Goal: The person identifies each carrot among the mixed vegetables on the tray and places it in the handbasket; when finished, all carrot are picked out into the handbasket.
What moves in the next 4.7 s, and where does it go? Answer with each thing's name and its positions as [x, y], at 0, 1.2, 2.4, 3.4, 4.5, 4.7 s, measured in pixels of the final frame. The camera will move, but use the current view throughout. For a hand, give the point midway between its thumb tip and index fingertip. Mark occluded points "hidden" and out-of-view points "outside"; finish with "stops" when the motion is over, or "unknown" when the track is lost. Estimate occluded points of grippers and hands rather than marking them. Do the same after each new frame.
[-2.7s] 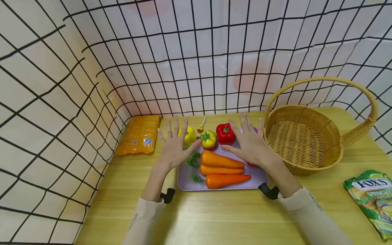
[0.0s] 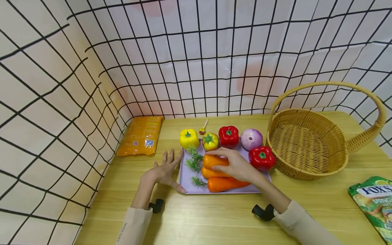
orange carrot with green top: [218, 163] [257, 132] [312, 121] [305, 132] stops
right hand: [212, 161] [253, 130] [301, 115] [293, 125] stops

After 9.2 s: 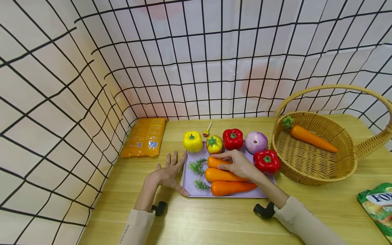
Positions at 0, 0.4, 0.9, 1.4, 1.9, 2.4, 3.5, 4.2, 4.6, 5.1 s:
orange carrot with green top: [220, 163] [221, 163] [221, 162] [222, 161] [233, 154] [265, 139] [323, 127] [316, 129] [313, 134] [313, 139]
right hand: [217, 161] [217, 161] [217, 160] [219, 158] [230, 151] [263, 136] [314, 119] [306, 123] [304, 127] [301, 131]

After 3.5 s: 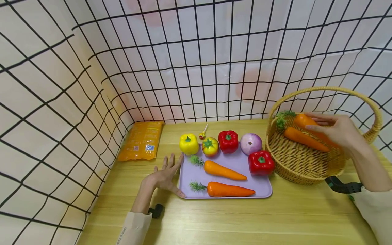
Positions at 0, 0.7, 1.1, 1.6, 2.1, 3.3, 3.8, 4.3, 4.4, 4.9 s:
orange carrot with green top: [312, 127] [306, 129] [304, 134] [304, 139] [305, 141] [301, 143] stops
right hand: [306, 120] [299, 123] [296, 128] [294, 132] [292, 134] [292, 135] [292, 136] [292, 136] [291, 134] [290, 129]

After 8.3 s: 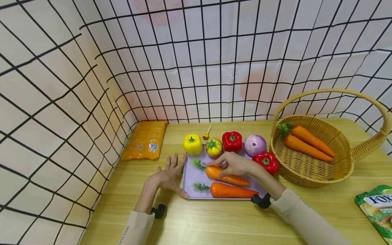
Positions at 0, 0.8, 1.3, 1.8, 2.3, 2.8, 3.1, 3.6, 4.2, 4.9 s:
orange carrot with green top: [226, 176] [233, 172] [251, 163] [285, 154] [316, 157] [328, 149] [317, 143] [306, 147] [305, 149] [304, 151]
right hand: [216, 171] [222, 166] [239, 156] [271, 146] [299, 147] [310, 138] [301, 132] [291, 139] [290, 142] [290, 145]

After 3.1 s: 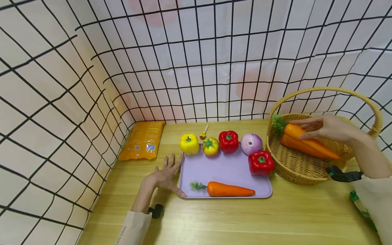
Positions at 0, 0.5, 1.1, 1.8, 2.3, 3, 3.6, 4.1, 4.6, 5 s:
orange carrot with green top: [309, 141] [297, 145] [296, 147] [295, 149] [293, 152] [294, 152] [288, 149] stops
right hand: [296, 131] [287, 137] [286, 141] [286, 143] [285, 144] [286, 144] [285, 139] [275, 142] [248, 155] [226, 171]

